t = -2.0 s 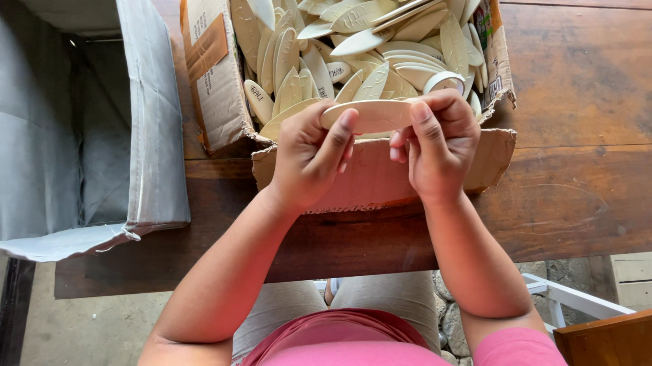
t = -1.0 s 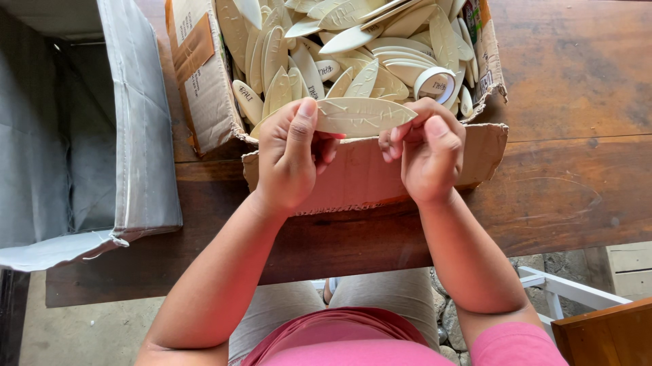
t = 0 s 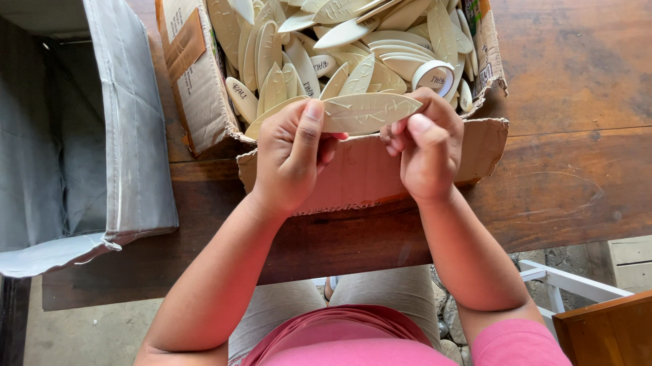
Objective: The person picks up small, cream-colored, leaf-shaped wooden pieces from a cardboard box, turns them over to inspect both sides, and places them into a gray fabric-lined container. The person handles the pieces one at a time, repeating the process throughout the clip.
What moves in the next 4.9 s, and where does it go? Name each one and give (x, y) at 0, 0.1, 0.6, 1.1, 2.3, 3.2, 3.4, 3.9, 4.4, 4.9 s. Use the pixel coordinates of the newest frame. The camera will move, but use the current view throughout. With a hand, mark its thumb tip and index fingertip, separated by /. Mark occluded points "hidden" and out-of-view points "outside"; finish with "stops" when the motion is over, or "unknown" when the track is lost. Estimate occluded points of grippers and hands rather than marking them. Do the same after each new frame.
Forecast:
cream leaf-shaped wooden piece: (368, 113) (373, 114) (397, 133) (400, 141) (403, 148) (400, 146) (400, 146) (399, 135) (347, 156) (342, 157)
left hand: (311, 103)/(343, 137) (318, 105)/(344, 142) (374, 153)/(356, 180) (380, 165)/(352, 181) (376, 167)/(357, 197) (375, 165)/(353, 195) (377, 166)/(351, 191) (369, 156)/(359, 188) (353, 125)/(358, 113) (355, 130)/(359, 118)
right hand: (420, 117)/(396, 123) (414, 119)/(400, 115) (428, 105)/(394, 87) (423, 111)/(391, 130) (439, 129)/(395, 133) (430, 125)/(396, 134) (428, 121)/(395, 135) (454, 114)/(392, 95) (359, 134)/(363, 119) (370, 128)/(371, 122)

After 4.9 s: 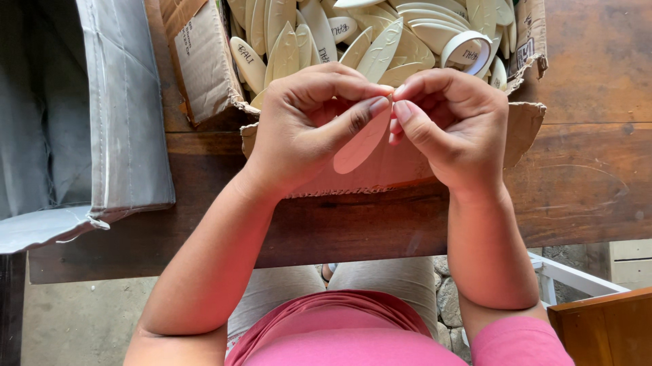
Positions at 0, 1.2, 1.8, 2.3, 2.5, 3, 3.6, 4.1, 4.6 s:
cream leaf-shaped wooden piece: (363, 136) (362, 148) (366, 139) (353, 139) (352, 132) (354, 143) (354, 147) (362, 145) (363, 97)
left hand: (383, 105)/(388, 91) (380, 110)/(377, 106) (387, 116)/(397, 92) (381, 113)/(398, 93) (377, 108)/(385, 86) (380, 120)/(389, 103) (386, 126)/(389, 113) (384, 128)/(392, 111) (353, 74)/(340, 61)
right hand: (396, 104)/(398, 97) (387, 111)/(391, 115) (405, 99)/(405, 103) (422, 69)/(422, 74) (411, 90)/(401, 73) (395, 96)/(397, 95) (392, 114)/(407, 110) (399, 84)/(409, 86) (377, 115)/(377, 94)

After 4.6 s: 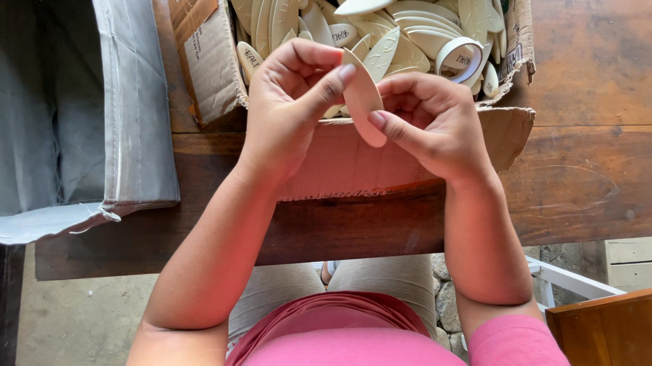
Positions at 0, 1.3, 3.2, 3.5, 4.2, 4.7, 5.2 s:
cream leaf-shaped wooden piece: (362, 98) (364, 63) (174, 25) (137, 97) (90, 189) stops
cream leaf-shaped wooden piece: (378, 59) (378, 59) (378, 59) (378, 59) (387, 69) (398, 65) (403, 75)
left hand: (353, 76)/(341, 64) (348, 68)/(359, 55) (129, 72)/(148, 59) unknown
right hand: (375, 115)/(375, 95) (398, 80)/(399, 47) (501, 40)/(489, 11) (444, 50)/(435, 34) (442, 50)/(434, 34) (417, 65)/(416, 39) (433, 86)/(439, 65)

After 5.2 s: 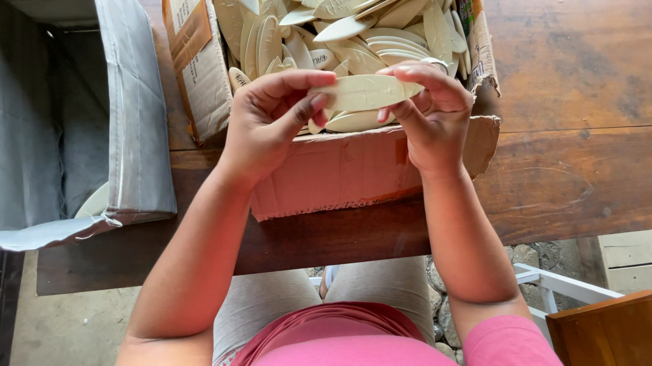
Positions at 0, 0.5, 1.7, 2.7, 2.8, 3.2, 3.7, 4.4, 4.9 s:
cream leaf-shaped wooden piece: (367, 93) (367, 76) (368, 86) (356, 104) (362, 104) (368, 96) (363, 101) (355, 99) (356, 100)
left hand: (322, 99)/(336, 82) (302, 99)/(321, 69) (342, 126)/(335, 95) (342, 113)/(342, 98) (339, 108)/(342, 97) (324, 96)/(345, 106) (343, 107)/(336, 132) (331, 95)/(317, 132) (334, 98)/(322, 130)
right hand: (396, 101)/(401, 84) (405, 75)/(394, 58) (391, 73)/(384, 60) (354, 116)/(383, 93) (369, 102)/(381, 92) (394, 85)/(390, 84) (387, 88)/(386, 86) (370, 103)/(375, 81) (393, 84)/(375, 83)

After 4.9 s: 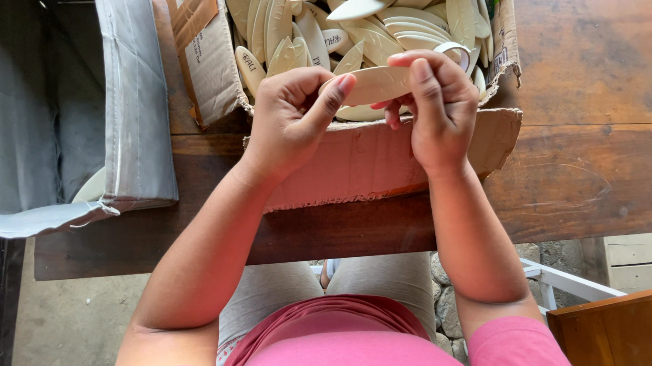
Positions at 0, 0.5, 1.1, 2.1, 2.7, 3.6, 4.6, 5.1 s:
cream leaf-shaped wooden piece: (375, 84) (377, 83) (381, 85) (379, 83) (379, 83) (388, 110) (392, 121) (392, 122)
left hand: (351, 81)/(336, 117) (342, 74)/(326, 116) (346, 79)/(332, 118) (337, 74)/(342, 112) (334, 72)/(339, 109) (377, 138)/(360, 153) (382, 151)/(363, 157) (385, 151)/(365, 160)
right hand: (416, 68)/(395, 67) (429, 97)/(397, 54) (437, 91)/(400, 68) (437, 86)/(397, 63) (426, 85)/(409, 106) (414, 93)/(368, 67) (416, 96)/(377, 99) (412, 89)/(385, 110)

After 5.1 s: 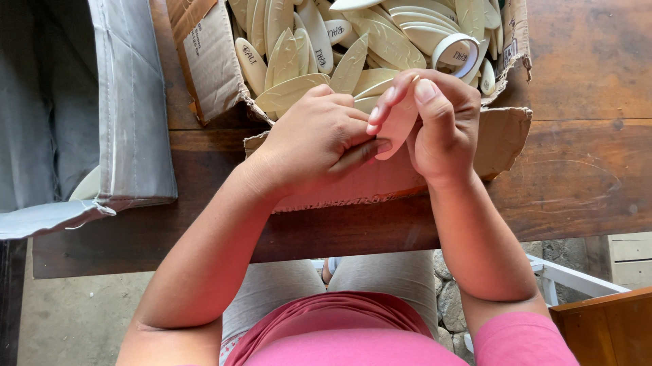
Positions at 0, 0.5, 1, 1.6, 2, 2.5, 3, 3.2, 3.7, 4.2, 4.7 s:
cream leaf-shaped wooden piece: (398, 118) (399, 114) (404, 77) (394, 75) (400, 65) (400, 67) (398, 69) (393, 79) (393, 83) (400, 86) (391, 66)
left hand: (390, 148)/(369, 157) (387, 144)/(362, 150) (375, 101)/(344, 124) (357, 85)/(340, 115) (335, 74)/(358, 108) (342, 96)/(356, 113) (342, 87)/(354, 112) (361, 92)/(331, 119) (366, 95)/(364, 122) (368, 98)/(339, 127) (356, 84)/(351, 89)
right hand: (420, 83)/(391, 105) (419, 83)/(389, 92) (439, 63)/(431, 48) (416, 65)/(420, 50) (442, 50)/(433, 37) (441, 50)/(432, 37) (435, 51)/(430, 41) (422, 60)/(421, 47) (406, 67)/(412, 55) (444, 51)/(413, 60) (434, 59)/(427, 31)

